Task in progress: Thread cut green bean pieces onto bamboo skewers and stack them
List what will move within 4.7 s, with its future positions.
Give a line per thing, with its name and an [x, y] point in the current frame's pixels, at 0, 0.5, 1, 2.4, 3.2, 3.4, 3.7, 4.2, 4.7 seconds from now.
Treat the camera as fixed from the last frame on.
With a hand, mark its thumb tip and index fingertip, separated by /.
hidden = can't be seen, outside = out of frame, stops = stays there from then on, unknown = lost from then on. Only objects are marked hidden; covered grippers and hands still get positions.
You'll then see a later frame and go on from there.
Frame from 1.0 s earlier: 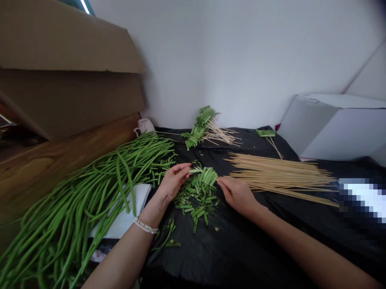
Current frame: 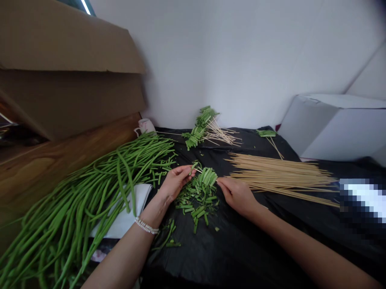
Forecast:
cut green bean piece: hidden hidden hidden [189, 166] [194, 166] [195, 166] [195, 168] [198, 173] hidden
left hand: [193, 169]/[194, 167] [194, 171]/[194, 168] [195, 173]/[195, 170] [188, 169]/[189, 168] [192, 170]/[193, 168] [193, 170]/[193, 168] [194, 172]/[194, 171] [197, 174]/[196, 174] [184, 176]/[182, 179]

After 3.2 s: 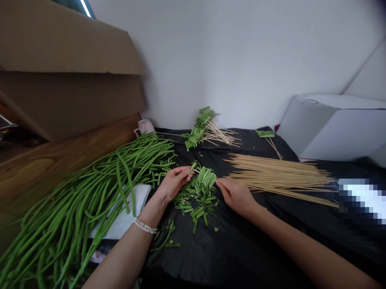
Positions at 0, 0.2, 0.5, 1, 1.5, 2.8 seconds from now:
cut green bean piece: hidden hidden hidden hidden [184, 178] [194, 170]
left hand: [192, 170]/[192, 169] [192, 171]/[192, 169] [193, 173]/[193, 171] [196, 175]/[196, 174] [183, 177]/[182, 179] [192, 173]/[193, 169]

